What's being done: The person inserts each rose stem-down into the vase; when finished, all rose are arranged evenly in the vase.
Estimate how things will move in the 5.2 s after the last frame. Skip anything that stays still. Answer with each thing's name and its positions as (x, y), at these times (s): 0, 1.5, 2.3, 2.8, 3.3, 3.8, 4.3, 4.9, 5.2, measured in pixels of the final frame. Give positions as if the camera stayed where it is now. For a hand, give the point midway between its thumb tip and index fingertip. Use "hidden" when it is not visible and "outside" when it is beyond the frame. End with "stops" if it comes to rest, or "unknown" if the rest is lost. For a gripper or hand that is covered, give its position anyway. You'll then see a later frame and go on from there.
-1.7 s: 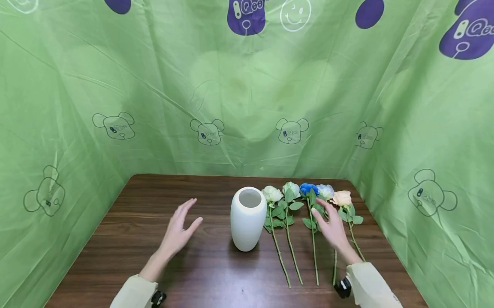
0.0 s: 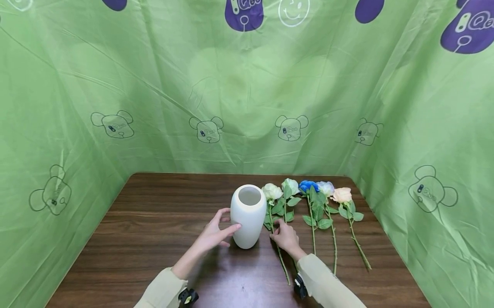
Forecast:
cream white rose: (272, 220) (292, 193) (316, 161) (287, 156) (252, 169) (245, 174) (245, 181) stops
right hand: (271, 231) (291, 205) (308, 168) (280, 171) (256, 189) (253, 195) (264, 192) (287, 198) (288, 208)

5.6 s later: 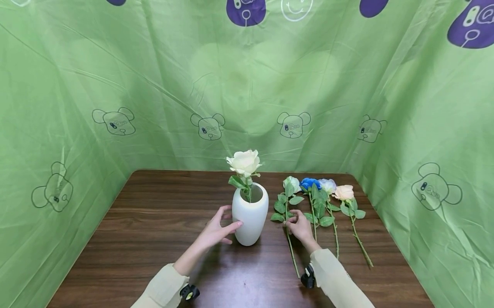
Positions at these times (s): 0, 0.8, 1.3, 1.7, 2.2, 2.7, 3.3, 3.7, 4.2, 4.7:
pale green rose: (286, 213) (288, 212) (288, 207) (291, 196) (304, 182) (325, 163) (284, 152) (265, 161) (269, 165) (262, 168)
right hand: (287, 218) (287, 216) (287, 211) (290, 204) (304, 191) (324, 164) (280, 168) (266, 183) (266, 181) (262, 185)

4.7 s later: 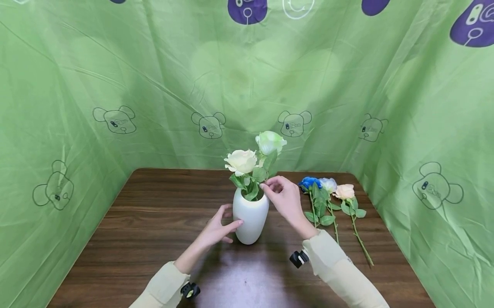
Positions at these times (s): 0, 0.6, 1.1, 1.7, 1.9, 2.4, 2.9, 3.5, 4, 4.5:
deep blue rose: (313, 213) (313, 213) (313, 213) (313, 213) (313, 213) (313, 213) (314, 212) (300, 209) (289, 192) (294, 169)
right hand: (263, 184) (261, 171) (257, 177) (268, 180) (277, 187) (298, 204) (316, 213) (302, 212) (290, 199) (292, 184)

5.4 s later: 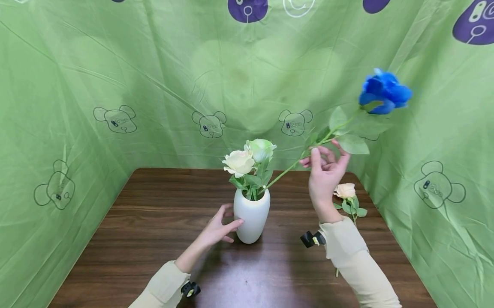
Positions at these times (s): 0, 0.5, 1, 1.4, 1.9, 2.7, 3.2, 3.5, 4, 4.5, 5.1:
deep blue rose: (337, 132) (292, 141) (264, 138) (254, 147) (234, 173) (230, 174) (230, 181) (231, 185) (233, 188) (239, 184) (241, 182)
right hand: (324, 144) (279, 161) (261, 157) (254, 165) (247, 191) (234, 173) (233, 179) (236, 182) (237, 185) (245, 187) (277, 173)

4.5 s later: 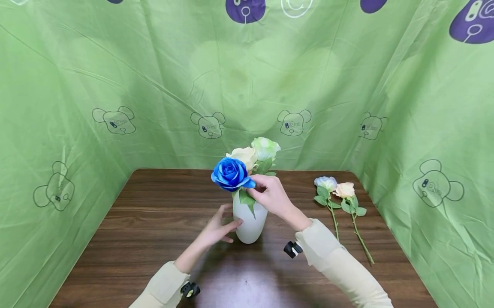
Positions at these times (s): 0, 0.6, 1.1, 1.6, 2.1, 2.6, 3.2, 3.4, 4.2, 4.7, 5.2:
pale blue-white rose: (332, 210) (332, 210) (332, 210) (332, 210) (332, 210) (331, 210) (328, 210) (322, 210) (313, 193) (308, 182) (303, 170)
right hand: (244, 187) (276, 173) (295, 185) (306, 200) (326, 209) (333, 218) (333, 221) (326, 220) (313, 203) (306, 195) (301, 187)

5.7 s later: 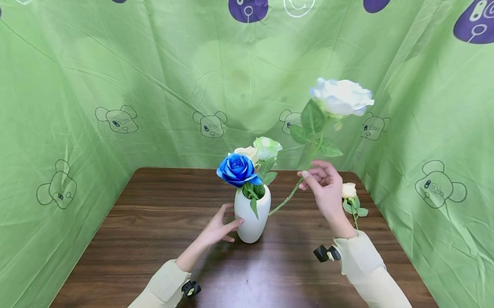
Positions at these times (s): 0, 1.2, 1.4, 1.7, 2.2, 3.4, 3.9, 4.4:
pale blue-white rose: (317, 148) (284, 148) (269, 154) (262, 161) (262, 170) stops
right hand: (307, 169) (277, 168) (265, 176) (259, 186) (264, 176) (298, 190) (331, 197) (359, 216)

